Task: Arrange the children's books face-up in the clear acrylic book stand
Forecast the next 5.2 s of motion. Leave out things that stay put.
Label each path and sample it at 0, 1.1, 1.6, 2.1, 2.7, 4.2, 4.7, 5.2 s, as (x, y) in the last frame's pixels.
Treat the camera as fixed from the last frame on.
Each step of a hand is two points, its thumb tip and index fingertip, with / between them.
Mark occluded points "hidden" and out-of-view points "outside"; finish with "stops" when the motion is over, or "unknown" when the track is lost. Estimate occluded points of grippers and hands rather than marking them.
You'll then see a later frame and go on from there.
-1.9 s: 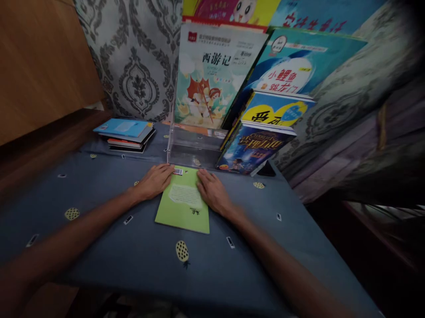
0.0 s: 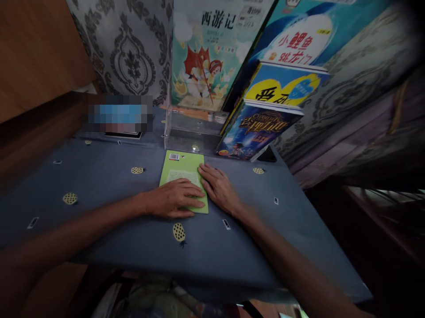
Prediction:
green book with a boy playing guitar on the cover: (183, 179) (184, 181) (184, 181) (189, 175) (190, 146) (194, 93) (196, 92) (196, 97)
left hand: (194, 215)/(203, 210) (159, 196)/(171, 186) (158, 215)/(173, 186) (166, 196)/(174, 178) (164, 147)/(170, 147) (172, 89)/(171, 86) (148, 113)/(141, 108) (129, 131)/(133, 123)
right hand: (203, 181)/(195, 170) (171, 229)/(160, 207) (203, 218)/(195, 197) (203, 210)/(200, 184) (205, 157)/(199, 154) (208, 115)/(213, 98) (196, 121)/(191, 101) (197, 129)/(189, 109)

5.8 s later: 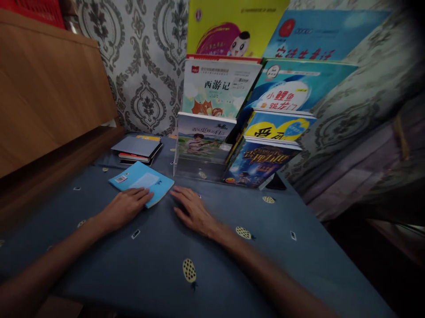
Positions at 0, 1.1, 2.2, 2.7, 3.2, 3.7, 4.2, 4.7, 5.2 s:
blue book with a girl in a yellow hat on the cover: (141, 183) (181, 207) (186, 202) (189, 203) (188, 203) (187, 203) (185, 203) stops
left hand: (142, 202)/(154, 197) (168, 194)/(172, 183) (164, 189)/(166, 179) (194, 193)/(204, 189) (198, 207)/(216, 217) (201, 211)/(214, 216) (163, 190)/(169, 183) (159, 189)/(167, 185) (159, 190)/(167, 184)
right hand: (176, 208)/(168, 193) (199, 200)/(193, 192) (204, 197)/(200, 186) (217, 190)/(211, 178) (215, 193)/(210, 181) (213, 197)/(205, 186) (209, 199)/(206, 187) (150, 220)/(147, 214) (187, 227)/(178, 214)

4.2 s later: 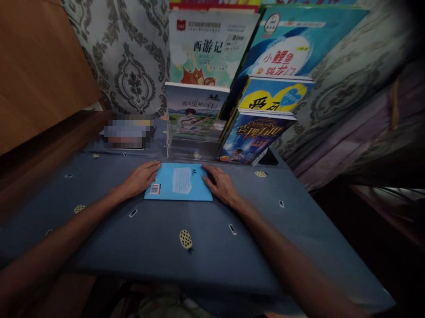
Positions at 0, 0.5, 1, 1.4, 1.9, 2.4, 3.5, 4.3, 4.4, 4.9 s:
blue book with a girl in a yellow hat on the cover: (179, 181) (179, 182) (177, 181) (177, 180) (180, 177) (193, 155) (193, 177) (194, 174) (194, 176) (192, 180)
left hand: (157, 172)/(164, 165) (153, 171)/(162, 167) (154, 172)/(162, 167) (162, 179)/(166, 172) (180, 192)/(182, 190) (179, 140)/(176, 153) (209, 196)/(194, 160) (207, 196)/(194, 157) (207, 196)/(197, 160) (181, 168)/(177, 160)
right hand: (204, 177)/(200, 166) (146, 200)/(143, 195) (183, 203)/(174, 193) (192, 201)/(186, 183) (198, 196)/(195, 178) (213, 166)/(212, 159) (205, 176)/(200, 168) (207, 177)/(199, 171) stops

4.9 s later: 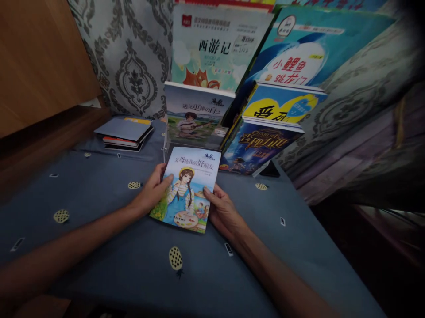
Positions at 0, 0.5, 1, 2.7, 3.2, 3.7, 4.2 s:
blue book with a girl in a yellow hat on the cover: (187, 189) (190, 191) (186, 202) stops
left hand: (176, 175)/(173, 165) (176, 176)/(174, 173) (166, 179)/(169, 174) (200, 231)/(219, 238) (172, 182)/(184, 179) (166, 176)/(178, 172) (169, 179)/(180, 177)
right hand: (202, 188)/(198, 180) (208, 183)/(203, 179) (196, 193)/(191, 177) (202, 177)/(197, 165) unknown

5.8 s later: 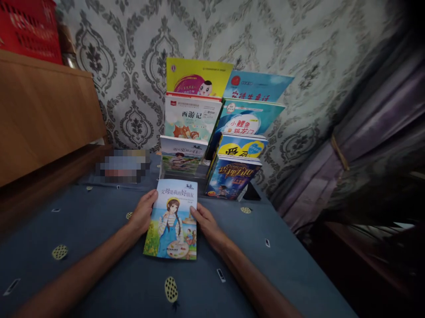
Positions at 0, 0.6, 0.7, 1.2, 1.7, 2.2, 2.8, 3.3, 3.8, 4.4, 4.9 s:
blue book with a girl in a yellow hat on the cover: (173, 219) (178, 176) (183, 150) (185, 145) (183, 153) (185, 151) (183, 151) (183, 151) (183, 153) stops
left hand: (162, 192)/(160, 191) (162, 154)/(165, 158) unknown
right hand: (189, 207)/(184, 208) (193, 173)/(186, 171) (198, 152)/(192, 149) (199, 146)/(198, 135) (199, 161)/(197, 155) (202, 156)/(199, 158) (202, 161)/(199, 157) (202, 161)/(199, 159) (198, 161)/(198, 157) (196, 174)/(202, 159) (175, 216)/(172, 201)

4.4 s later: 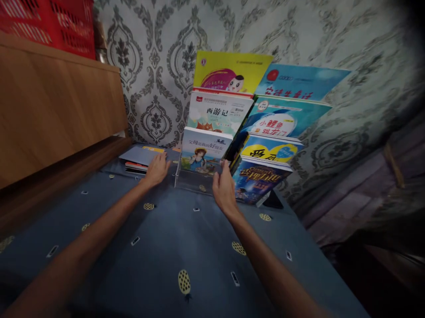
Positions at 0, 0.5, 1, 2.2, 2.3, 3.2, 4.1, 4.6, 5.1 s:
plain gray-blue notebook: (139, 155) (140, 157) (144, 173) (185, 222) (186, 222) (189, 223) (189, 223) (189, 224) (198, 223)
left hand: (169, 161)/(167, 154) (152, 169)/(149, 165) (147, 184)/(150, 183) (169, 210)/(177, 206) (166, 207)/(174, 202) (179, 215)/(186, 207) (169, 240)/(176, 236) (167, 240)/(182, 237) unknown
right hand: (216, 173)/(222, 159) (190, 212)/(188, 197) (190, 211)/(185, 198) (189, 214)/(183, 205) (181, 219)/(174, 209) (206, 216)/(197, 206) (182, 249)/(173, 238) (207, 254)/(201, 238) (217, 229)/(215, 225)

